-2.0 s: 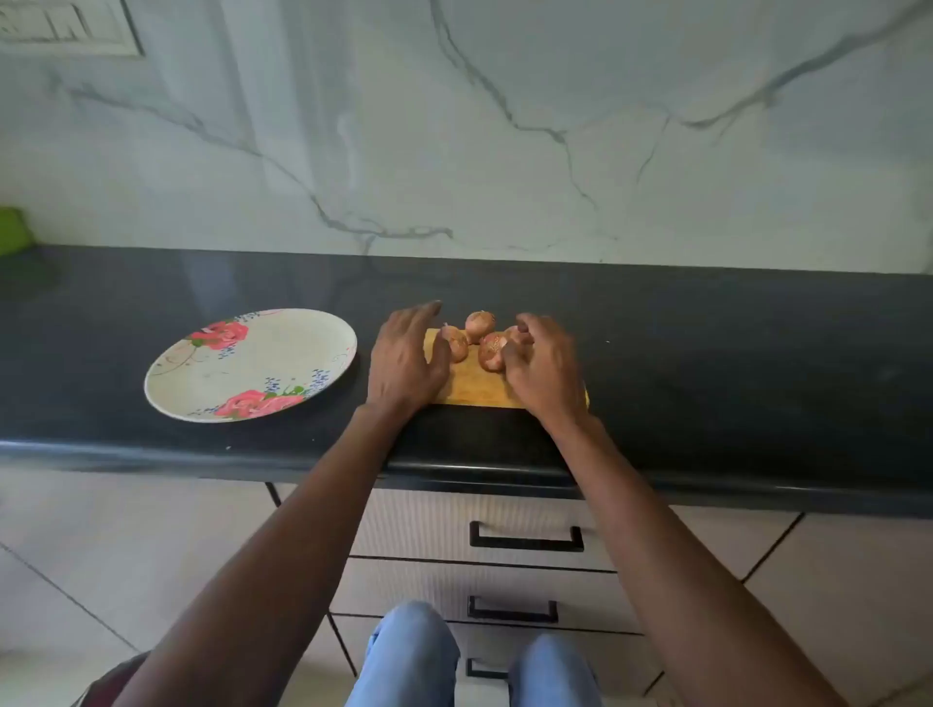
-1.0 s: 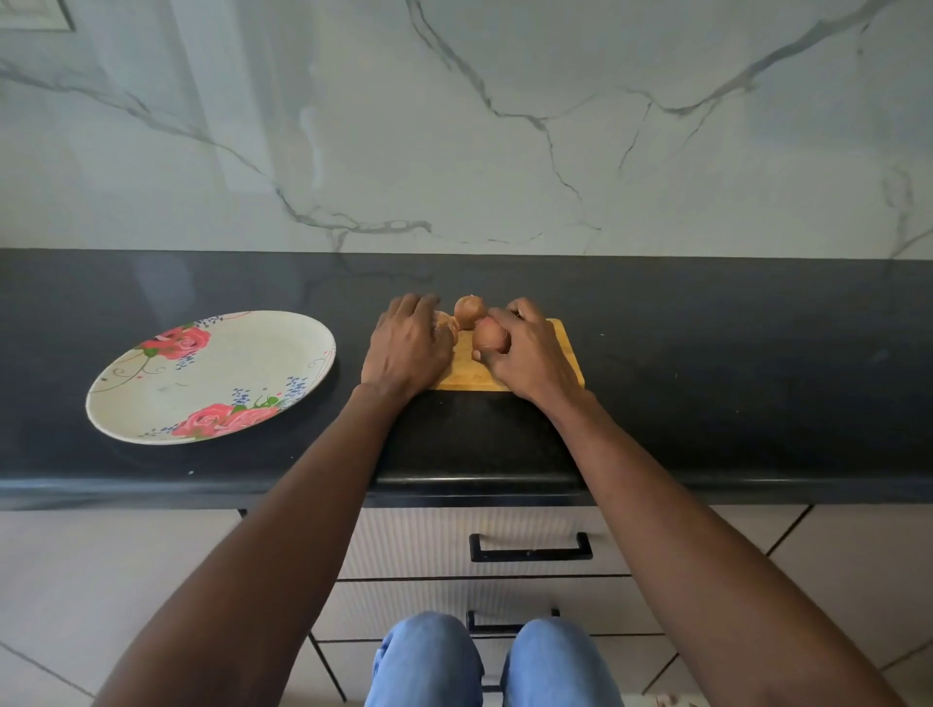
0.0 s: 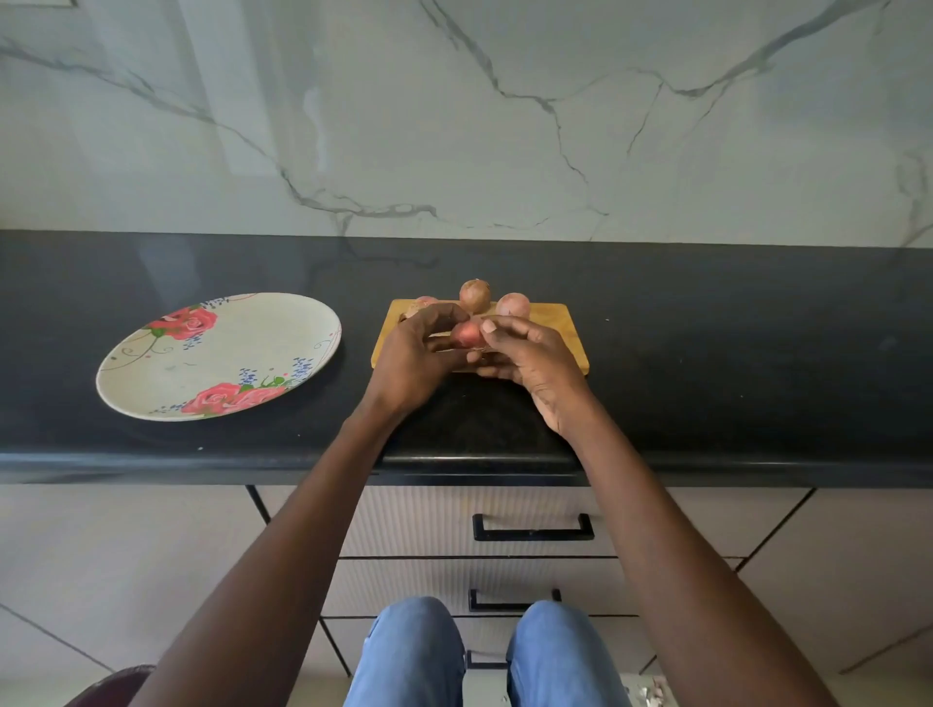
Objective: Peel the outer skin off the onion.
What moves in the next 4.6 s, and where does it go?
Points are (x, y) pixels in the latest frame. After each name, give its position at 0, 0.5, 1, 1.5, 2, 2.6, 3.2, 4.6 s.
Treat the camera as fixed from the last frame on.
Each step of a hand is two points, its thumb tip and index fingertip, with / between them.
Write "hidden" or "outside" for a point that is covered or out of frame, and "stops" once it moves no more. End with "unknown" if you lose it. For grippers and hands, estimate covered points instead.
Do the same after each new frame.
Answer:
left hand: (476, 357)/(468, 327) (470, 344)/(471, 331) (462, 334)/(464, 332) (462, 337)/(460, 346) (470, 340)/(472, 322) (482, 356)/(474, 321) (475, 347)/(474, 325) (479, 355)/(474, 324)
right hand: (483, 331)/(473, 325) (473, 361)/(478, 323) (471, 362)/(478, 328) (485, 352)/(481, 326) (481, 349)/(478, 323) (495, 340)/(485, 336) (489, 347)/(489, 331) (490, 342)/(486, 345)

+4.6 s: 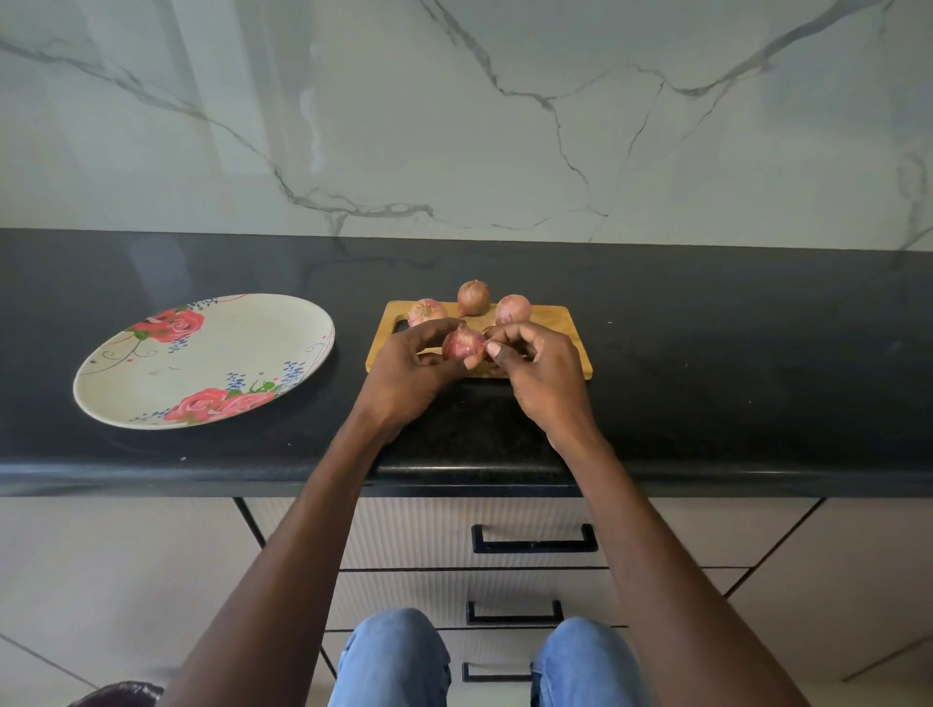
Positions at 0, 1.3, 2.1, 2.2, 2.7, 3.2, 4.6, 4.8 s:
small red onion: (465, 346) (474, 346) (490, 346) (489, 346) (498, 340) (478, 345) (485, 351) (487, 348)
left hand: (480, 358)/(474, 325) (455, 331)/(465, 327) (454, 340)/(458, 332) (455, 338)/(459, 336) (434, 353)/(449, 326) (470, 352)/(472, 317) (454, 343)/(465, 324) (452, 343)/(460, 327)
right hand: (491, 344)/(487, 347) (470, 356)/(473, 322) (478, 352)/(494, 328) (479, 353)/(492, 325) (492, 351)/(493, 311) (481, 361)/(479, 326) (470, 372)/(481, 333) (475, 365)/(484, 327)

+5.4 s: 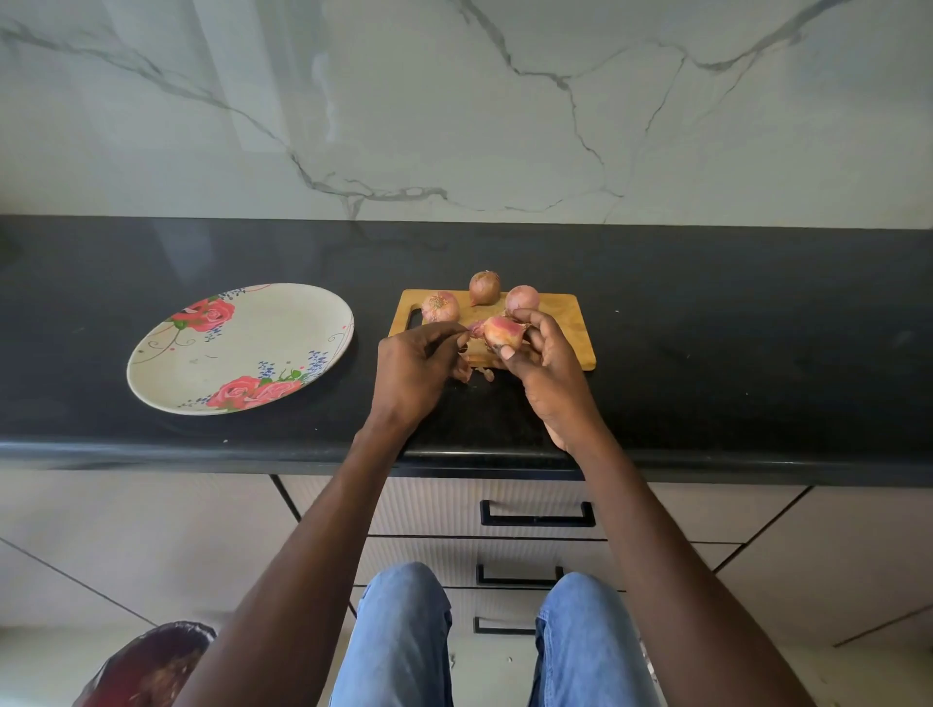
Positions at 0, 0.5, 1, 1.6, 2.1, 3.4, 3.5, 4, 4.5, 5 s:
small red onion: (503, 332) (525, 326) (506, 332) (481, 344) (490, 335) (494, 341) (493, 341) (492, 344) (495, 339) (498, 336)
left hand: (455, 336)/(463, 324) (436, 322)/(441, 319) (471, 337)/(470, 314) (463, 340)/(466, 317) (461, 335)/(466, 318) (472, 339)/(476, 328) (473, 340)/(475, 330) (466, 339)/(467, 326) (453, 335)/(460, 326) (472, 339)/(476, 328)
right hand: (496, 347)/(506, 312) (513, 337)/(524, 308) (501, 350)/(514, 313) (478, 363)/(483, 318) (491, 349)/(496, 313) (485, 356)/(493, 320) (483, 357)/(492, 320) (490, 352)/(496, 323) (498, 345)/(501, 312) (492, 349)/(501, 316)

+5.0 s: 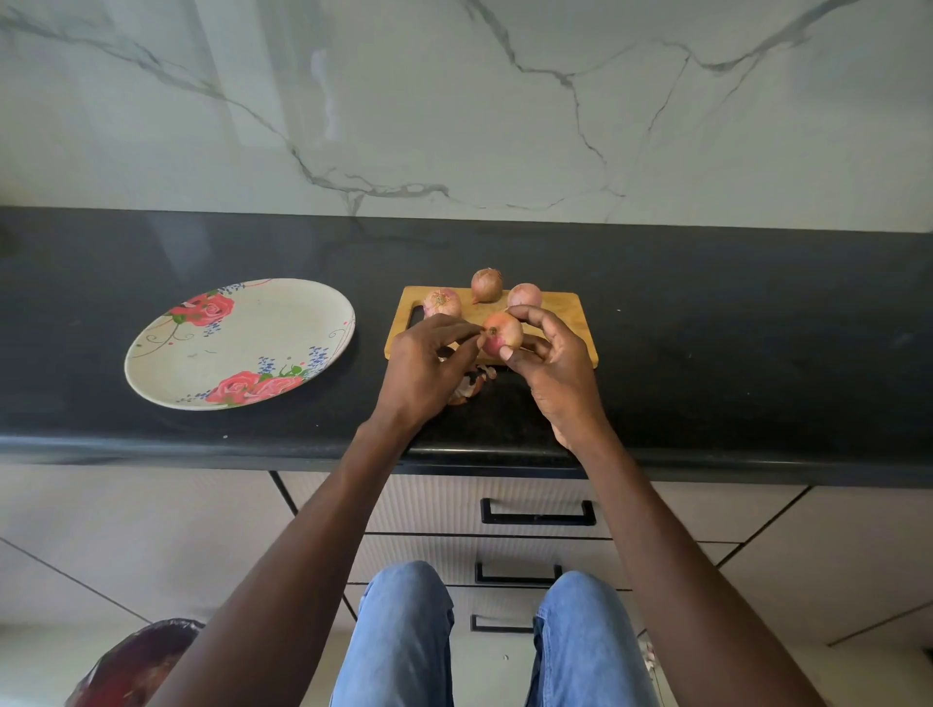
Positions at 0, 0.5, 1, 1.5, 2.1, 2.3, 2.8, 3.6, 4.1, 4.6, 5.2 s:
small red onion: (501, 334) (505, 334) (495, 338) (490, 350) (492, 348) (491, 343) (481, 336) (478, 340) (476, 333) (473, 331) (486, 342)
left hand: (476, 336)/(480, 325) (464, 338)/(470, 343) (503, 367)/(488, 307) (503, 370)/(487, 318) (500, 371)/(489, 321) (495, 371)/(489, 322) (489, 361)/(481, 311) (487, 365)/(475, 312) (467, 328)/(474, 310) (460, 329)/(470, 306) (471, 337)/(481, 312)
right hand: (495, 346)/(505, 314) (506, 343)/(513, 313) (511, 335)/(507, 320) (502, 344)/(503, 327) (510, 336)/(504, 339) (517, 334)/(512, 339) (498, 344)/(497, 325) (496, 350)/(494, 347) (498, 351)/(497, 349) (508, 341)/(503, 323) (513, 334)/(504, 328)

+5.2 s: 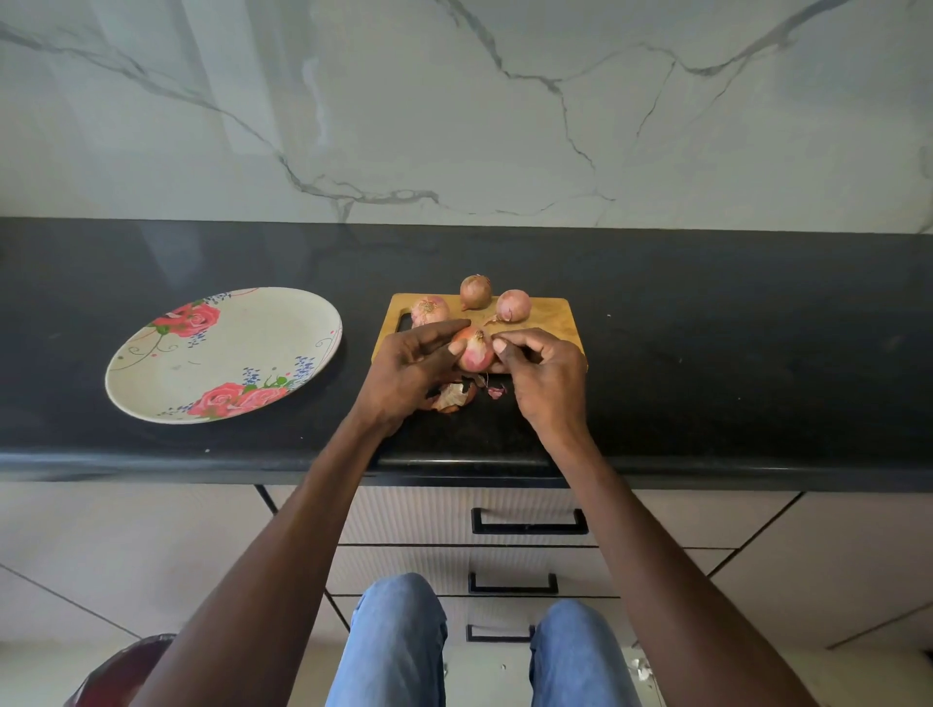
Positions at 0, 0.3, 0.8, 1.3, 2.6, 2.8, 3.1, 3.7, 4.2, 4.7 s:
small red onion: (472, 350) (474, 342) (481, 344) (480, 346) (485, 347) (497, 347) (495, 337) (488, 340) stops
left hand: (457, 345)/(467, 319) (460, 345)/(467, 316) (456, 344)/(457, 326) (457, 350)/(459, 336) (442, 340)/(446, 329) (440, 336)/(441, 325) (446, 330)/(446, 313) (471, 348)/(471, 324) (450, 350)/(460, 327) (449, 346)/(457, 326)
right hand: (500, 342)/(491, 335) (470, 362)/(480, 317) (476, 362)/(488, 315) (471, 362)/(483, 319) (468, 369)/(477, 325) (474, 361)/(494, 328) (481, 353)/(494, 311) (476, 361)/(489, 320) (469, 364)/(483, 323) (472, 353)/(488, 328)

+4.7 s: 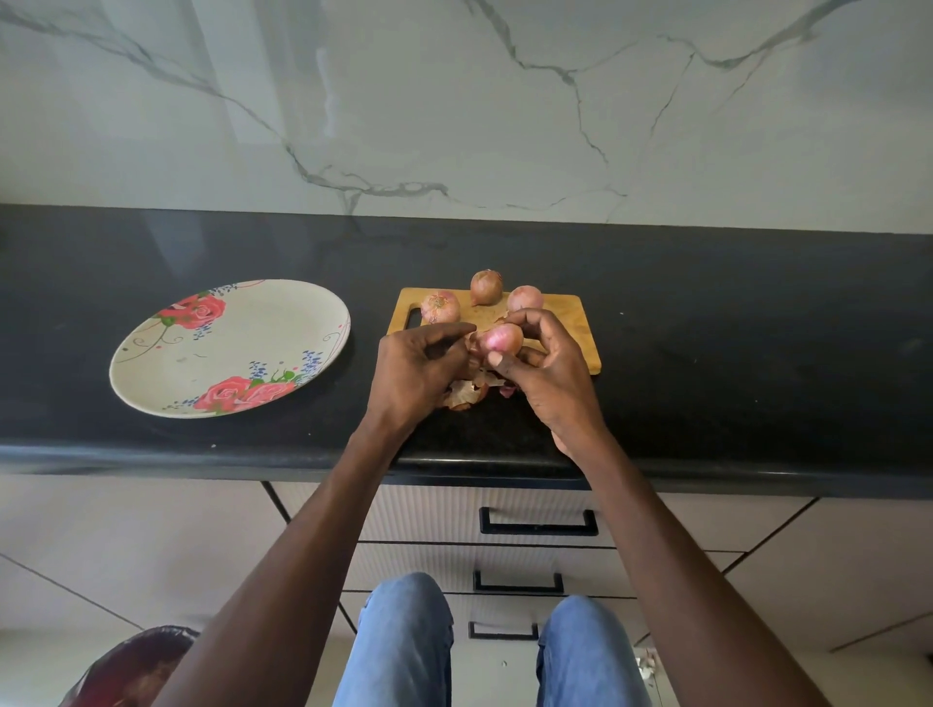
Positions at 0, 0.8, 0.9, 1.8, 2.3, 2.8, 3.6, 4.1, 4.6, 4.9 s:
left hand: (461, 343)/(470, 322) (451, 336)/(458, 317) (461, 338)/(465, 314) (471, 346)/(482, 329) (471, 349)/(479, 333) (473, 348)/(479, 338) (449, 338)/(457, 346) (476, 342)/(474, 308) (472, 350)/(481, 326) (470, 347)/(477, 327)
right hand: (486, 351)/(502, 326) (512, 332)/(510, 315) (515, 332)/(512, 319) (495, 350)/(493, 315) (496, 347)/(494, 314) (492, 356)/(493, 322) (503, 354)/(501, 315) (520, 342)/(506, 317) (513, 344)/(495, 326) (496, 341)/(491, 329)

